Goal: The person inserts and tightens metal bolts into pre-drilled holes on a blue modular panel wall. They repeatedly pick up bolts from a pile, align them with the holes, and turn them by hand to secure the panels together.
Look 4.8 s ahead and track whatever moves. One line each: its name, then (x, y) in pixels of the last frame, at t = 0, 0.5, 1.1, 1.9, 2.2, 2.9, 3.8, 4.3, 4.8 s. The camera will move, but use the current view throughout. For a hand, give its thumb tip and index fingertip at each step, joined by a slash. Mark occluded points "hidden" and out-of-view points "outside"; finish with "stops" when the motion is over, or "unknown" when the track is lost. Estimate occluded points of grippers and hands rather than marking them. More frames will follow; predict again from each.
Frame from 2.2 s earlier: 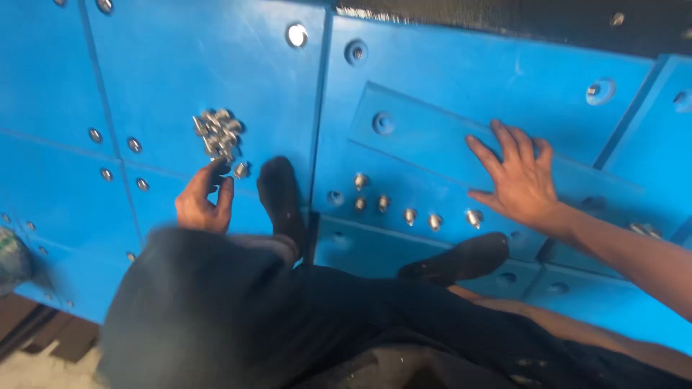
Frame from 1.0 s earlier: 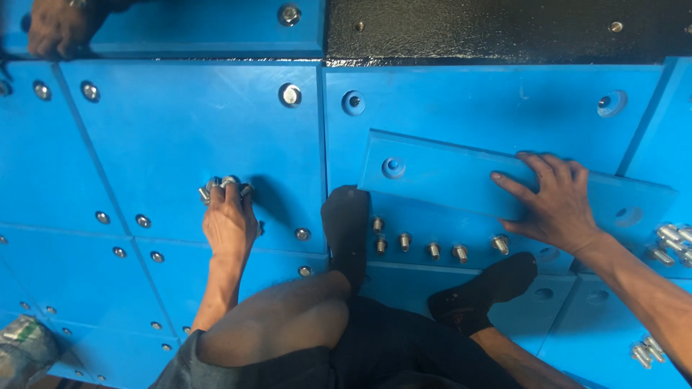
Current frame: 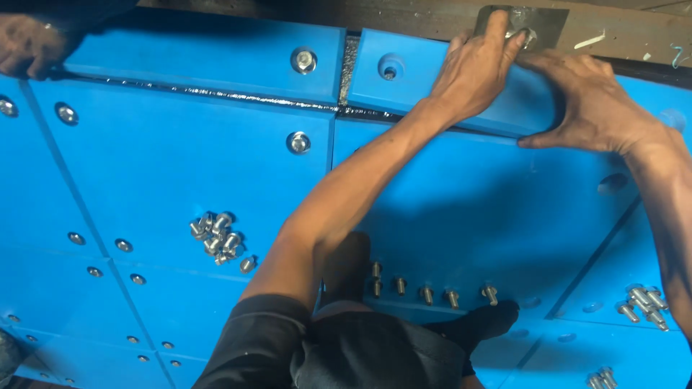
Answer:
narrow blue panel with two holes: (530, 97) (506, 80) (500, 73) (496, 75) (495, 81) (493, 81) (499, 81) stops
silver hex bolt: (521, 38) (512, 27) outside (369, 61) (372, 66) (367, 61) (367, 62) (366, 65) (372, 70)
left hand: (521, 43)/(506, 32) (507, 34)/(494, 27) (518, 112)/(506, 13) (505, 98)/(498, 31) (509, 111)/(503, 40) (504, 102)/(494, 30) (500, 94)/(495, 29) (509, 106)/(500, 31) (491, 76)/(497, 37)
right hand: (525, 151)/(526, 60) (513, 99)/(532, 36) (550, 22)/outside (379, 55)/(374, 52) (392, 69)/(386, 67) (382, 54)/(372, 56) (376, 53)/(375, 45) (364, 67)/(377, 43) (363, 66)/(400, 62)

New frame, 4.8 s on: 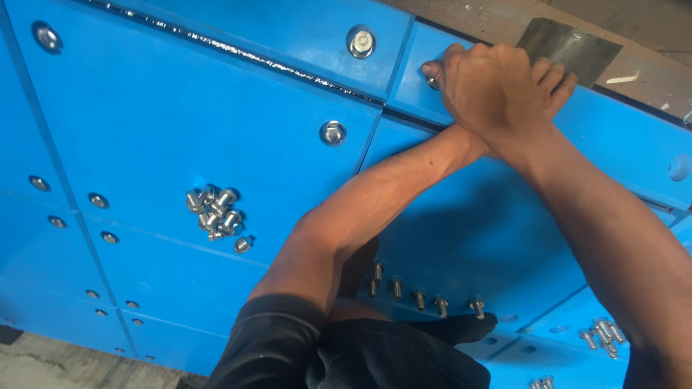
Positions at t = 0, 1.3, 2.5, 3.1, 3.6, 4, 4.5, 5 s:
narrow blue panel with two holes: (554, 124) (565, 116) (529, 113) (522, 95) (534, 100) (548, 126) (556, 119) (534, 126)
silver hex bolt: (432, 79) (444, 68) (439, 90) (448, 75) (446, 78) (439, 89) (452, 71) (452, 71)
left hand: (547, 113)/(568, 76) (550, 164)/(574, 71) (539, 169)/(548, 139) (551, 160)/(570, 128) (555, 153)/(574, 118) (540, 176)/(567, 128) (537, 165)/(555, 97) (501, 182)/(517, 128)
right hand: (427, 74)/(463, 77) (445, 78)/(463, 49) (448, 103)/(457, 73) (460, 89)/(468, 66) (461, 79)/(459, 62) (468, 85)/(456, 70) (571, 113)/(595, 86) (239, 225)/(207, 210)

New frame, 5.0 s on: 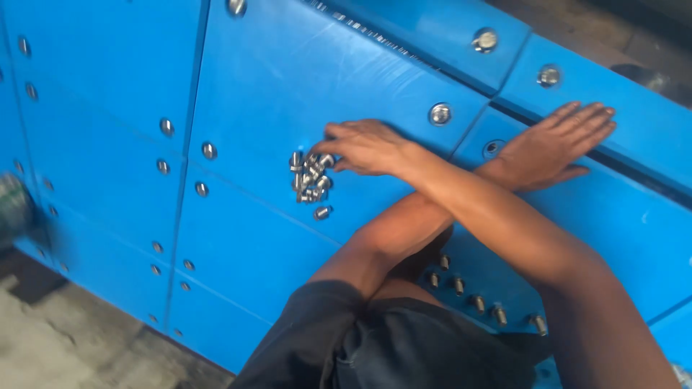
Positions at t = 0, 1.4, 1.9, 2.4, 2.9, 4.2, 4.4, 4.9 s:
narrow blue panel with two holes: (633, 119) (659, 111) (685, 120) (691, 125) outside stops
silver hex bolt: (324, 162) (366, 152) outside outside outside outside outside outside
left hand: (590, 173)/(613, 121) (599, 174)/(624, 123) (639, 164)/(647, 114) outside outside outside stops
right hand: (335, 174)/(313, 153) (368, 168)/(372, 146) outside outside outside outside outside outside

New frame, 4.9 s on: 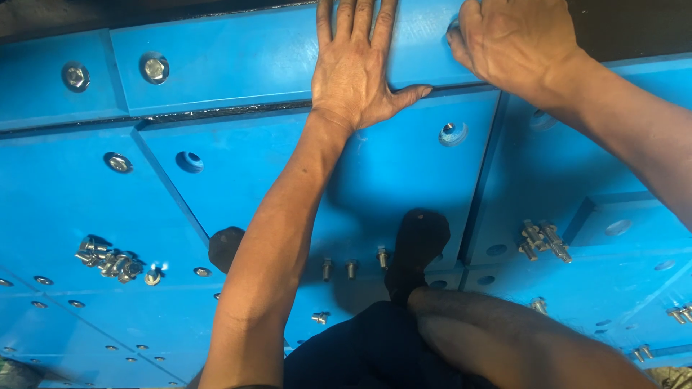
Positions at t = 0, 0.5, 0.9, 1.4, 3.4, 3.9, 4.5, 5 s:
silver hex bolt: hidden hidden hidden hidden hidden (87, 245) (184, 235) (428, 244)
left hand: (430, 91)/outside (431, 90)/outside (428, 90)/outside (433, 89)/outside (286, 154)/(270, 120) (96, 238)/(76, 239) (179, 227)/(177, 220) (432, 239)/(426, 229)
right hand: (453, 34)/(487, 15) (466, 46)/(488, 16) (468, 44)/(467, 20) (470, 46)/(489, 11) unknown

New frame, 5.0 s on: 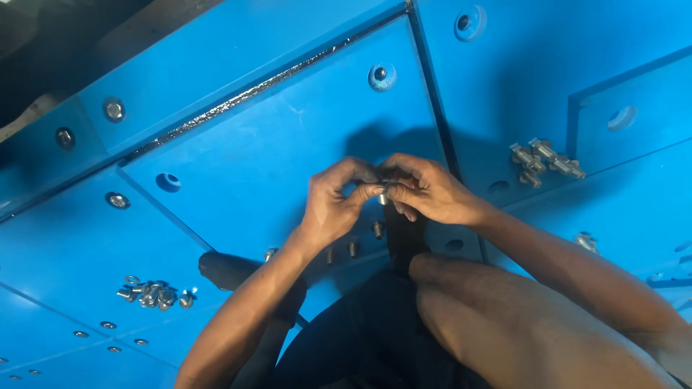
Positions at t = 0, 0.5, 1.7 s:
silver hex bolt: (384, 194) (384, 83) (372, 86)
left hand: (382, 187)/(374, 180) (315, 135)/(307, 124) (280, 111)/(258, 94)
right hand: (385, 189)/(381, 182) (381, 98)/(385, 78) (381, 88)/(374, 81)

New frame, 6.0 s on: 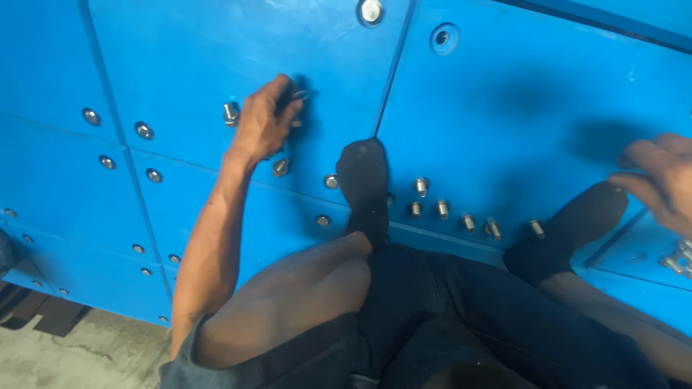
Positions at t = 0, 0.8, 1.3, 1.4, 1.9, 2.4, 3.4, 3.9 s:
silver hex bolt: hidden (390, 94) (379, 105) (381, 102) (446, 110) (445, 87) (474, 41) (445, 8)
thin metal washer: (299, 96) (373, 92) (384, 105) (386, 102) (451, 111) (450, 88) (479, 43) (442, 7)
left hand: (296, 106)/(288, 91) (369, 100)/(369, 99) (385, 117)/(387, 91) (380, 124)/(381, 100) (422, 30)/outside (433, 14)/outside (439, 3)/outside outside
right hand: (619, 183)/(637, 171) (393, 107)/(392, 88) (387, 114)/(386, 93) (388, 113)/(392, 95) (444, 119)/(457, 101) (442, 91)/(455, 76) (466, 47)/(482, 33) (443, 20)/(448, 3)

